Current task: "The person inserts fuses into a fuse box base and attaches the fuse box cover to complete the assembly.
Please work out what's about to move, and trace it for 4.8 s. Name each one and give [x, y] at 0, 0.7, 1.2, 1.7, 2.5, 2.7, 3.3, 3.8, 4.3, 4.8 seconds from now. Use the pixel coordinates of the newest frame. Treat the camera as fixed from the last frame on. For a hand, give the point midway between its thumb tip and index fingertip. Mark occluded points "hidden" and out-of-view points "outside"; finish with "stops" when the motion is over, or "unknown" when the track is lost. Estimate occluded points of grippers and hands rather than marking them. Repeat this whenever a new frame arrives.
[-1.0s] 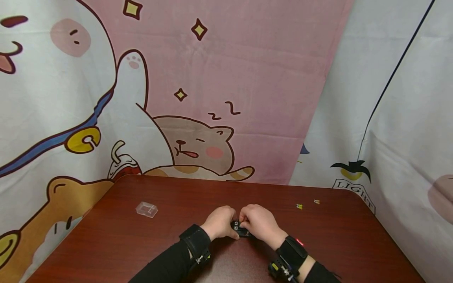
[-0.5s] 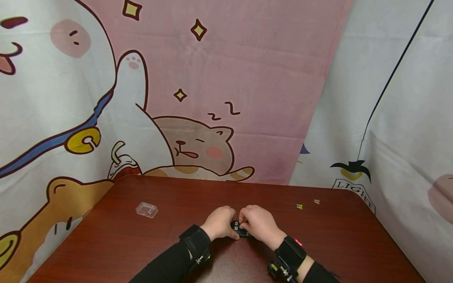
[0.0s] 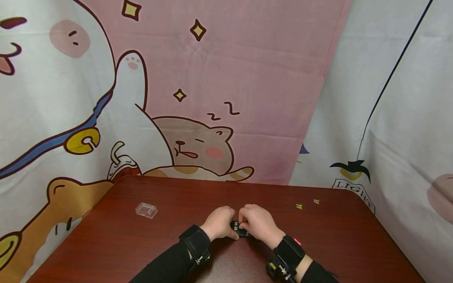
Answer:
right hand: [240, 228] [240, 229] [239, 228] [239, 229] [239, 229] [239, 229] [239, 226] [247, 223] [258, 220] [277, 215]

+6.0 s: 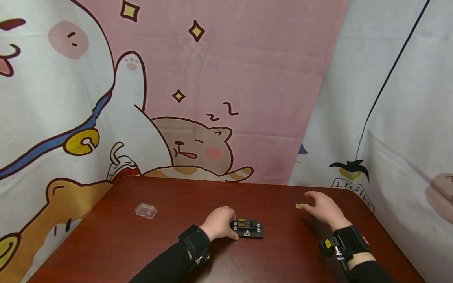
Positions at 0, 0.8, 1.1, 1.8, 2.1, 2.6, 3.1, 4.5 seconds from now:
right hand: [304, 203] [303, 204] [304, 208] [305, 210] [304, 211] [302, 210] [301, 209] [292, 206]

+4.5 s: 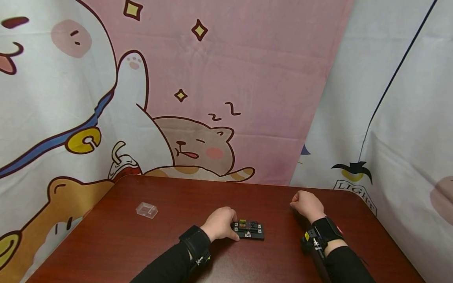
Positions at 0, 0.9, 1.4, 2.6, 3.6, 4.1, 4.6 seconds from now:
small yellow blade fuse: hidden [273, 206] [263, 212] [253, 221] stops
right hand: [294, 208] [274, 206] [263, 212] [253, 223] stops

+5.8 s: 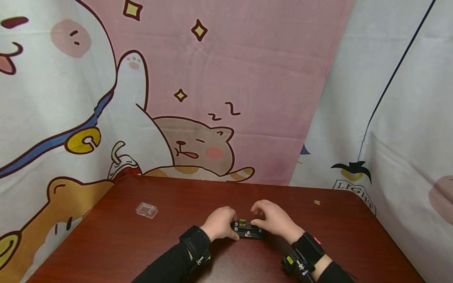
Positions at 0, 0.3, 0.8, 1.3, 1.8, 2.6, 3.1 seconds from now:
right hand: [251, 220] [254, 219] [267, 215] [286, 209] [301, 203] [315, 197] [322, 195]

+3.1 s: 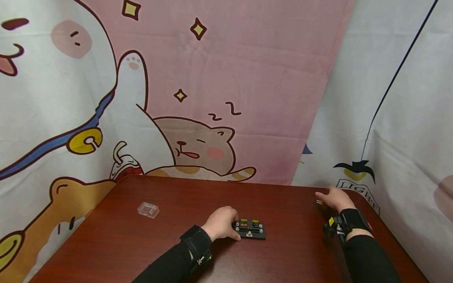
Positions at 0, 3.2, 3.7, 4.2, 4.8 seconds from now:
small orange blade fuse: [319, 202] hidden [311, 195] [300, 198] [285, 203]

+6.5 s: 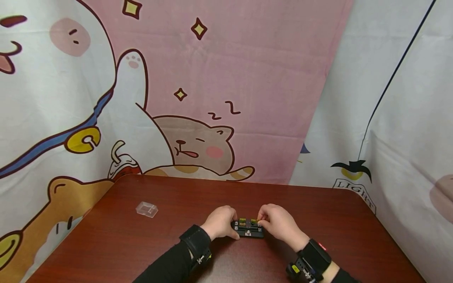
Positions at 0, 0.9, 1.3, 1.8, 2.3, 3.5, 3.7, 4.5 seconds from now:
right hand: [259, 225] [254, 228] [254, 229] [253, 230] [253, 230] [259, 229] [259, 231] [259, 234]

